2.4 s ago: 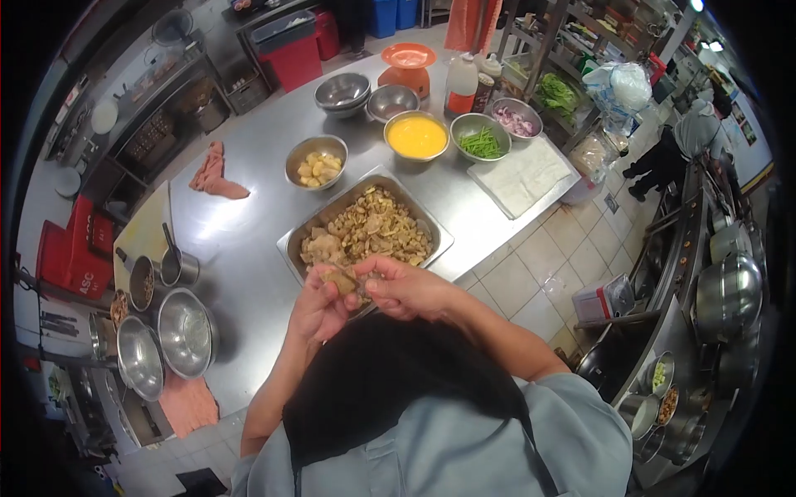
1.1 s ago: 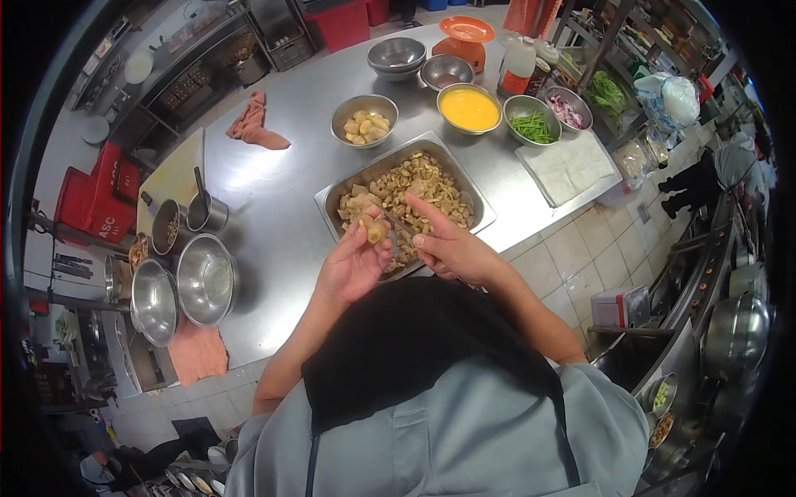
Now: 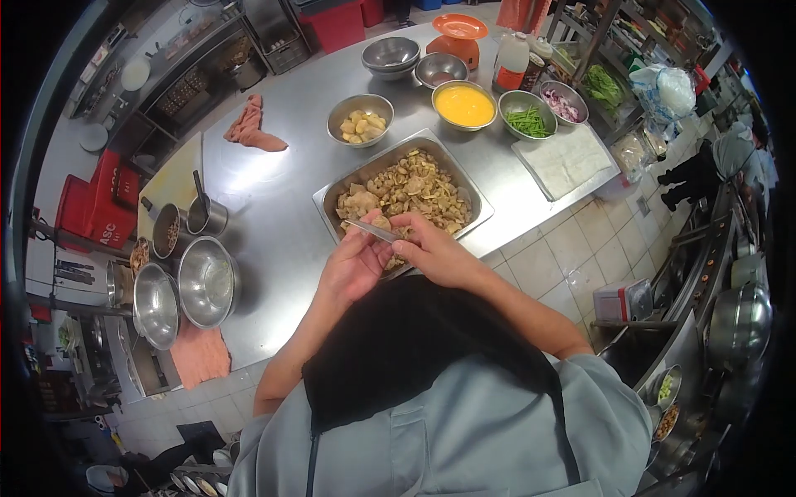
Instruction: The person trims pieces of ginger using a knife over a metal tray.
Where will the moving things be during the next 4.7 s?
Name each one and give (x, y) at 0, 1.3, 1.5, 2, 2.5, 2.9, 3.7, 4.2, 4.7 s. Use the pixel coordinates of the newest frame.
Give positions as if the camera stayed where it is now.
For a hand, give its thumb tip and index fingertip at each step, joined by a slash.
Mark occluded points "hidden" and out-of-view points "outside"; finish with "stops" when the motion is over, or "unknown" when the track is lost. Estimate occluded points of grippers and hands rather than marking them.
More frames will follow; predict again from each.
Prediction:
small steel paring knife: (383, 235) (395, 227) (410, 224) (379, 240) (375, 238) (374, 239) (377, 240) (385, 243) (410, 207)
small piece of ginger: (379, 226) (379, 235) (371, 232) (377, 231) (379, 231) (379, 230) (379, 236) (382, 247) (394, 230)
left hand: (366, 228)/(376, 214) (361, 236)/(374, 218) (356, 230)/(371, 211) (357, 230)/(367, 219) (361, 233)/(369, 219) (361, 232)/(370, 219) (366, 238)/(378, 228) (368, 242)/(382, 234) (378, 221)/(392, 206)
right hand: (398, 245)/(395, 224) (406, 242)/(397, 227) (422, 240)/(412, 232) (394, 248)/(387, 228) (389, 245)/(389, 229) (390, 247)/(389, 233) (390, 248)/(381, 222) (401, 253)/(387, 236) (426, 214)/(409, 207)

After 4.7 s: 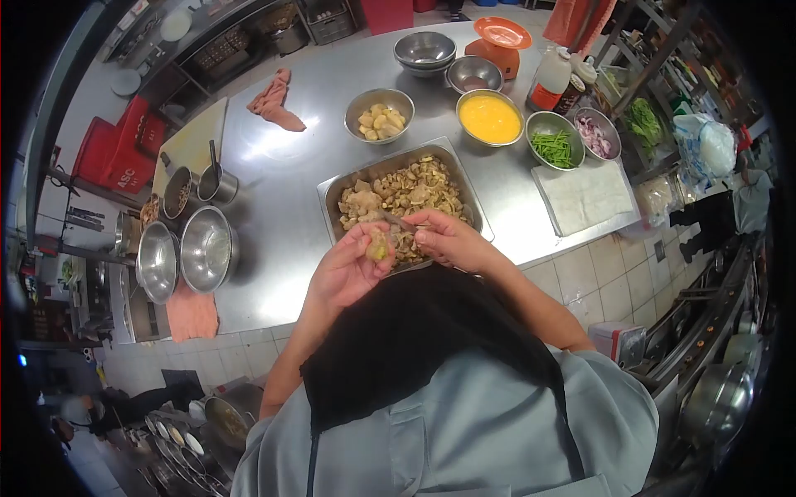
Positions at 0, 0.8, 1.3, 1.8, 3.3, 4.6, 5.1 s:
small steel paring knife: (402, 224) (402, 229) (409, 216) (408, 236) (411, 208) (405, 216) (403, 218)
small piece of ginger: (378, 247) (393, 227) (388, 226) (394, 226) (380, 220) stops
left hand: (364, 236)/(382, 222) (391, 233)/(380, 221) (376, 227)/(380, 214) (398, 239)/(388, 214) (375, 227)/(375, 208) (372, 228)/(370, 210) (380, 227)/(375, 206)
right hand: (416, 235)/(402, 222) (420, 234)/(408, 224) (427, 222)/(407, 214) (426, 240)/(400, 207) (431, 221)/(428, 223) (426, 217)/(410, 216) (425, 230)/(407, 217)

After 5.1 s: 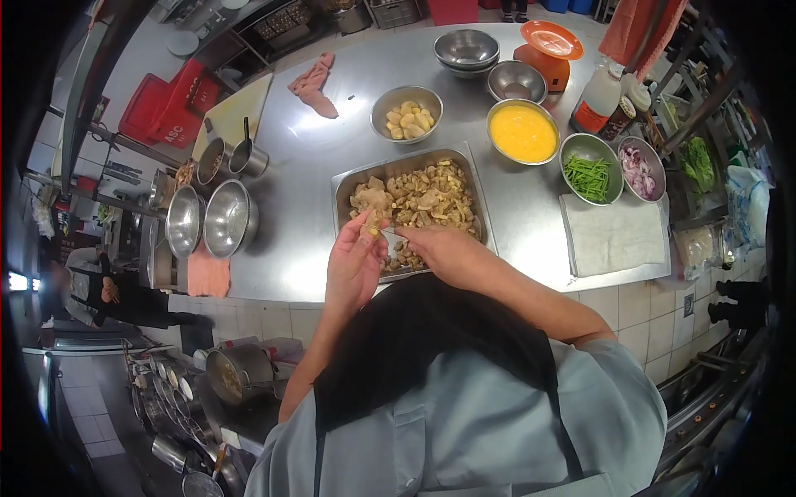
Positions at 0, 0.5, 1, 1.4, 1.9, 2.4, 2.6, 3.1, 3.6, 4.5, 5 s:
small steel paring knife: (393, 229) (389, 226) (404, 198) (404, 216) (395, 220) (384, 236) (396, 229) (388, 235) (404, 225) (385, 250) (392, 244)
small piece of ginger: (374, 226) (372, 222) (372, 218) (378, 226) (385, 235) (389, 245) (388, 246) (390, 242) (389, 245) (388, 237) (391, 244)
left hand: (368, 234)/(370, 212) (362, 226)/(369, 215) (360, 224)/(370, 212) (364, 232)/(372, 214) (372, 237)/(383, 220) (379, 243)/(387, 228) (379, 247)/(388, 234) (386, 243)/(384, 227) (376, 236)/(391, 231) (383, 250)/(388, 229) (384, 254)/(392, 242)
right hand: (413, 246)/(398, 228) (410, 248)/(389, 223) (426, 218)/(410, 197) (410, 231)/(394, 214) (411, 231)/(402, 196) (402, 246)/(397, 228) (405, 238)/(394, 222) (403, 246)/(394, 229) (419, 238)/(407, 223) (404, 261)/(387, 219) (409, 255)/(393, 231)

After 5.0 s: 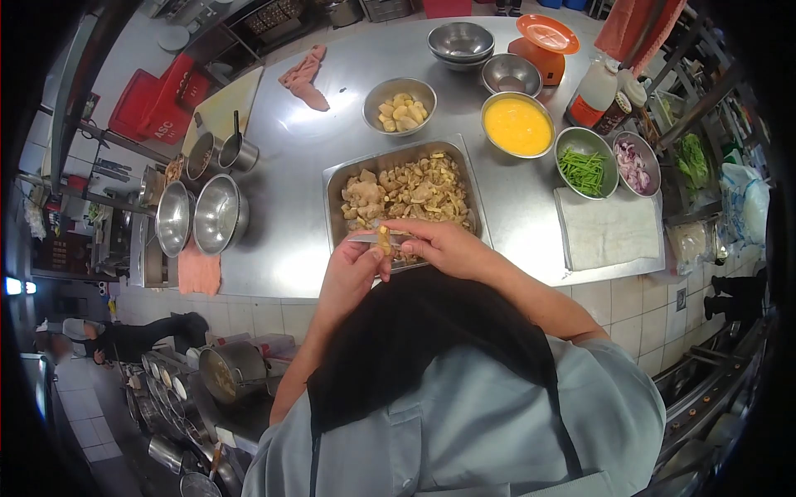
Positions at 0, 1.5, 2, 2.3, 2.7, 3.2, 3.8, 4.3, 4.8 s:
small steel paring knife: (386, 239) (375, 238) (394, 221) (389, 223) (377, 238) (381, 237) (390, 226) (380, 228) (381, 236)
small piece of ginger: (384, 239) (374, 225) (376, 228) (372, 226) (376, 226) (380, 232) (373, 229) (372, 236) (380, 227)
left hand: (378, 248)/(386, 236) (371, 235)/(375, 220) (371, 240)/(378, 221) (368, 236)/(372, 216) stops
right hand: (404, 249)/(387, 224) (395, 248)/(386, 221) (411, 241)/(392, 219) (407, 242)/(390, 212) (394, 248)/(385, 221) (400, 248)/(383, 224) (406, 242)/(385, 207) (397, 241)/(381, 216) (400, 246)/(382, 214)

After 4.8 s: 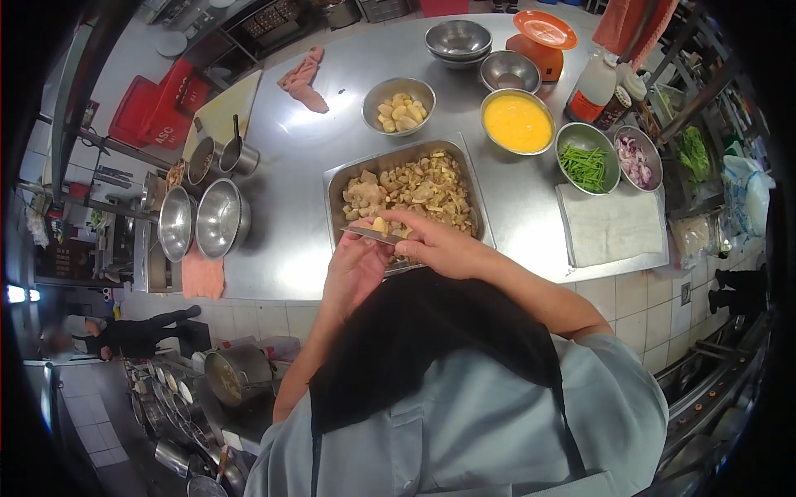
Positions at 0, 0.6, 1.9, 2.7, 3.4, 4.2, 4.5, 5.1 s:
small steel paring knife: (382, 237) (398, 220) (402, 218) (381, 236) (383, 238) (387, 233) (396, 223) (383, 234)
right hand: (402, 247)/(382, 214) (414, 235)/(395, 207) (416, 234)/(394, 202) (397, 246)/(389, 216) (403, 247)/(388, 218) (403, 241)/(385, 208) (409, 234)/(393, 203) (399, 247)/(384, 200)

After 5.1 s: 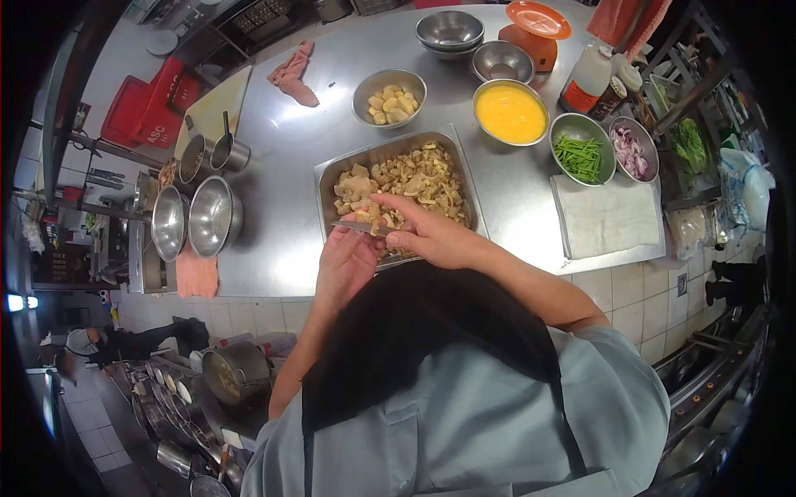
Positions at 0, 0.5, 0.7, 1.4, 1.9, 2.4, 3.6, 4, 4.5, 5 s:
small steel paring knife: (373, 229) (381, 228) (393, 211) (394, 210) (388, 213) (386, 188) (379, 228) (379, 227) (397, 217) (389, 218)
small piece of ginger: (376, 226) (375, 231) (373, 229) (370, 218) (382, 225) (376, 208) (376, 218) (377, 219) (380, 225) (373, 222)
left hand: (358, 227)/(365, 208) (357, 232)/(365, 219) (361, 235)/(368, 221) (364, 226)/(368, 205) (378, 230)/(386, 212) (371, 215)/(373, 198) (369, 227)/(367, 205) (370, 226)/(371, 204) (372, 230)/(377, 206) (366, 230)/(366, 214)
right hand: (390, 242)/(374, 194) (400, 238)/(376, 206) (410, 225)/(387, 193) (409, 217)/(397, 218) (404, 220)/(406, 230) (404, 198)/(404, 215) (395, 238)/(384, 209) (395, 236)/(383, 210) (407, 230)/(391, 214) (404, 234)/(383, 202)

